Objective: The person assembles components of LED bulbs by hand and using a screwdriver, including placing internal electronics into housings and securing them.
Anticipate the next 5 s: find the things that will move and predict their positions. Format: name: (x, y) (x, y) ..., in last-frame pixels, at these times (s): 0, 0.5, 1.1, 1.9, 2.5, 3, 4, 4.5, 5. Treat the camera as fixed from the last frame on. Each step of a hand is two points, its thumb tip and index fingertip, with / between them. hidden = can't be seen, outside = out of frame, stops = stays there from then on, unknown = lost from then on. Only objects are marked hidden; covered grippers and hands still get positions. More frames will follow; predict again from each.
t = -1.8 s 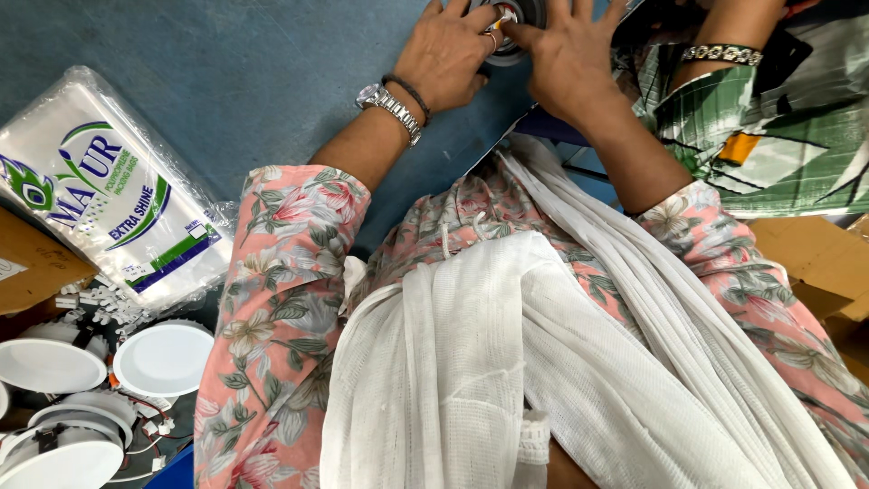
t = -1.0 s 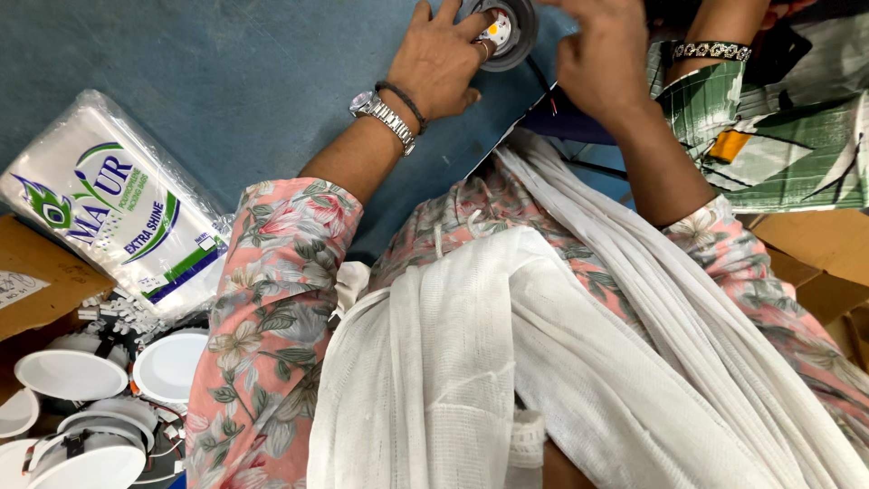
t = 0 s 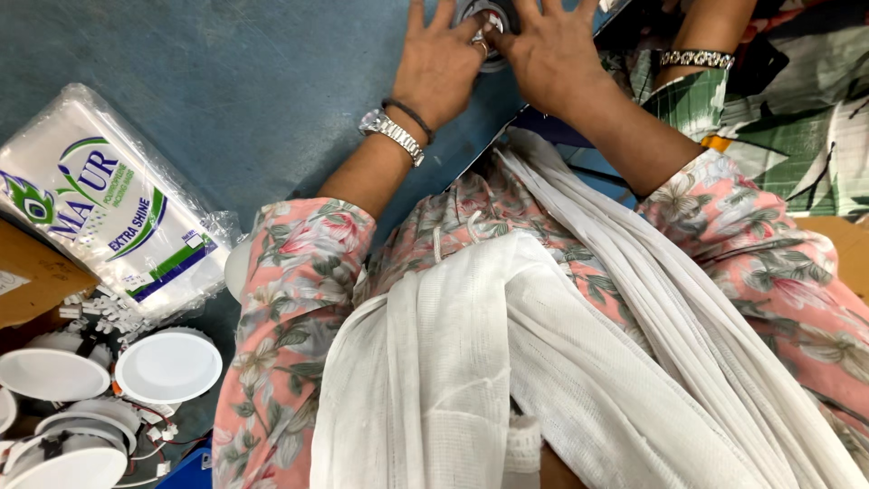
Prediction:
left hand: (465, 63)/(477, 48) (466, 79)/(476, 47) (464, 77)/(476, 49) (463, 72)/(469, 62) (454, 105)/(459, 62) (454, 93)/(468, 54) (454, 85)/(472, 53) (456, 88)/(469, 57) (460, 91)/(471, 58)
right hand: (519, 54)/(494, 35) (516, 58)/(491, 35) (518, 55)/(486, 29) (512, 52)/(489, 37) (521, 54)/(474, 41) (537, 53)/(489, 44) (514, 49)/(491, 43) stops

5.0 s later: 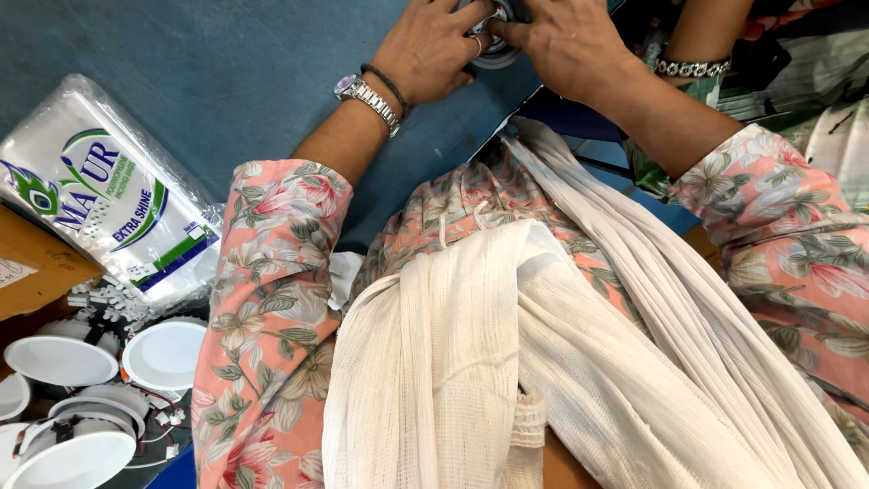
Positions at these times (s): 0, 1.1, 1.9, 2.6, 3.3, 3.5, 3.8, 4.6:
round grey lamp housing with LED board: (492, 30) (493, 27) (492, 21) (496, 18) (500, 10) (502, 8) (503, 11) (508, 22)
left hand: (467, 79)/(479, 45) (464, 78)/(480, 45) (466, 44)/(476, 34) (473, 45)/(483, 31) (482, 45)/(494, 24) (484, 41)/(496, 18) (483, 45)/(491, 28) (476, 60)/(488, 41)
right hand: (525, 44)/(501, 29) (562, 47)/(519, 11) (556, 53)/(538, 7) (524, 20)/outside (552, 17)/outside (555, 18)/outside (532, 32)/(513, 10) (507, 49)/(509, 28)

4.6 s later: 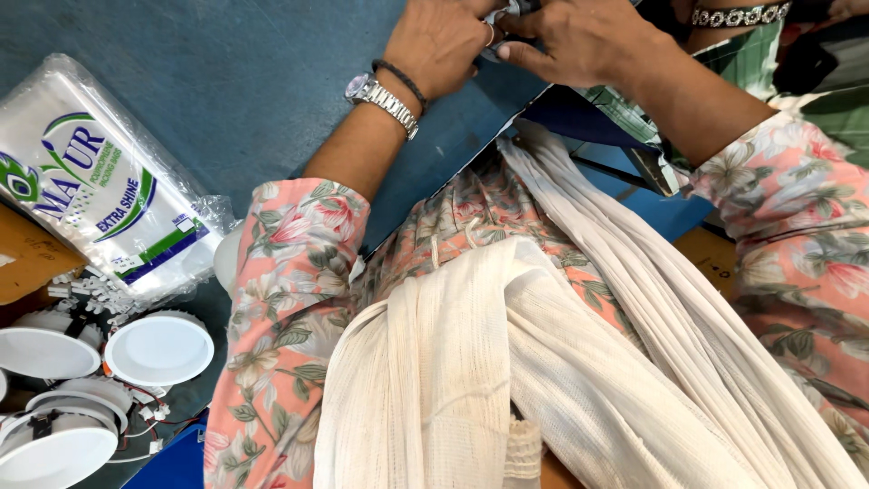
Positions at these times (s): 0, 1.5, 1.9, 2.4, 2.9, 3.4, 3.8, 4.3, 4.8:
round grey lamp housing with LED board: (505, 23) (509, 17) (508, 15) (515, 15) (524, 18) stops
yellow-handled screwdriver: hidden hidden hidden outside outside outside outside (570, 1) outside
left hand: (471, 62)/(484, 42) (480, 53)/(494, 35) (480, 54)/(493, 34) (484, 54)/(499, 30) (493, 54)/(511, 32) (495, 53)/(511, 33) (495, 59)/(512, 34) (492, 57)/(515, 33) (495, 50)/(507, 38)

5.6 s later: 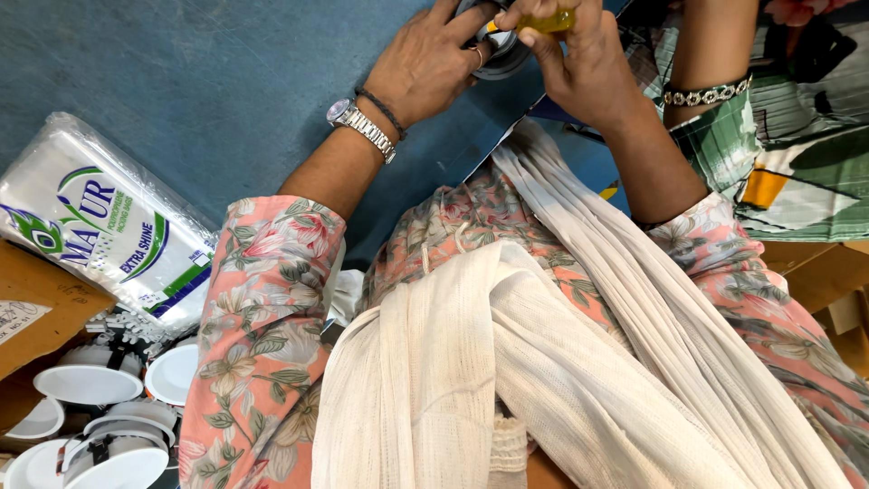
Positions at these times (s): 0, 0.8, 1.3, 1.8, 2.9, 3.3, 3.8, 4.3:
yellow-handled screwdriver: (527, 23) (529, 22) (529, 21) (564, 19) (558, 26) (540, 30) (538, 36) (540, 38)
left hand: (470, 78)/(483, 51) (476, 64)/(479, 55) (472, 69)/(482, 56) (469, 72)/(487, 47) (470, 56)/(470, 46) (478, 55)/(475, 45) (478, 58)/(486, 51) (470, 65)/(488, 53)
right hand: (522, 23)/(544, 11) (523, 27)/(532, 1) (519, 23)/(524, 14) (561, 15)/outside (554, 24)/(578, 13) (538, 28)/(563, 11) (535, 38)/(547, 23) (534, 41)/(550, 26)

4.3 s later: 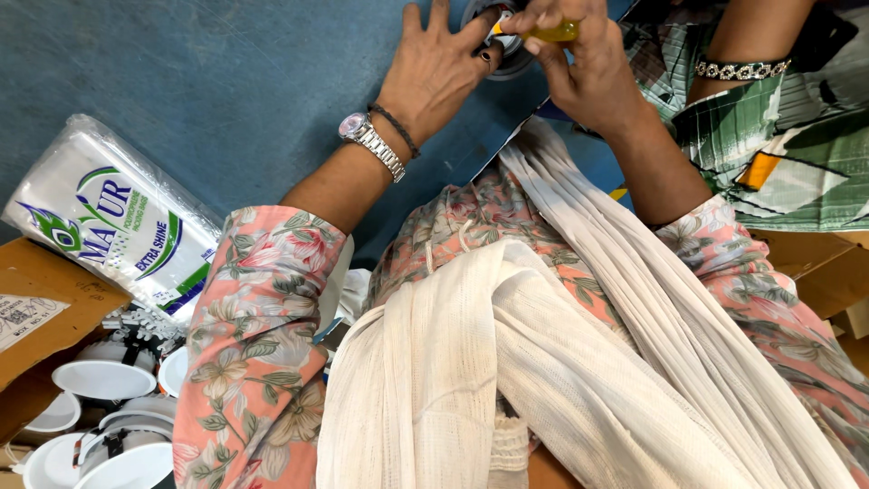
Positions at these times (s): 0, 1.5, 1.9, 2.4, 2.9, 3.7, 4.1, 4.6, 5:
round grey lamp housing with LED board: (504, 37) (502, 36) (500, 36) (499, 36) (506, 34) (504, 32) (501, 30) (495, 24) (489, 19)
yellow-handled screwdriver: (536, 33) (522, 13) (514, 9) hidden hidden (610, 9) (621, 13) hidden hidden
left hand: (469, 61)/(487, 49) (470, 60)/(487, 52) (472, 59)/(486, 55) (471, 60)/(486, 57) (469, 61)/(490, 47) (468, 79)/(491, 44) (468, 85)/(488, 48) (472, 80)/(483, 41) (470, 65)/(481, 38)
right hand: (531, 35)/(546, 19) (526, 21)/(521, 19) (524, 15)/(518, 10) unknown

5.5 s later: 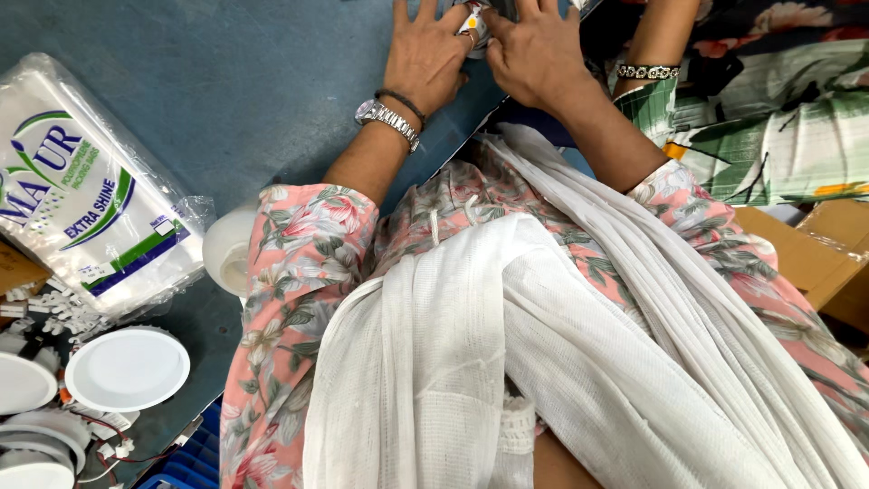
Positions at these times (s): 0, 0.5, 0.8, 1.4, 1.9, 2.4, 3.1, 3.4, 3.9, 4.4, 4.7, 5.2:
left hand: (461, 75)/(471, 38) (464, 78)/(474, 40) (471, 88)/(477, 44) (463, 54)/(477, 30) (461, 53)/(474, 32) (471, 55)/(481, 30) (468, 48)/(482, 29) (467, 49)/(481, 35) (470, 57)/(483, 27) (469, 50)/(486, 27) (469, 50)/(485, 29) (464, 55)/(475, 32)
right hand: (493, 45)/(489, 10) (482, 54)/(485, 13) (485, 50)/(479, 17) (507, 37)/(492, 4) (485, 48)/(479, 10) (487, 48)/(481, 8) (558, 25)/outside (529, 30)/outside (525, 27)/outside (523, 30)/outside (523, 29)/outside (520, 85)/(522, 35)

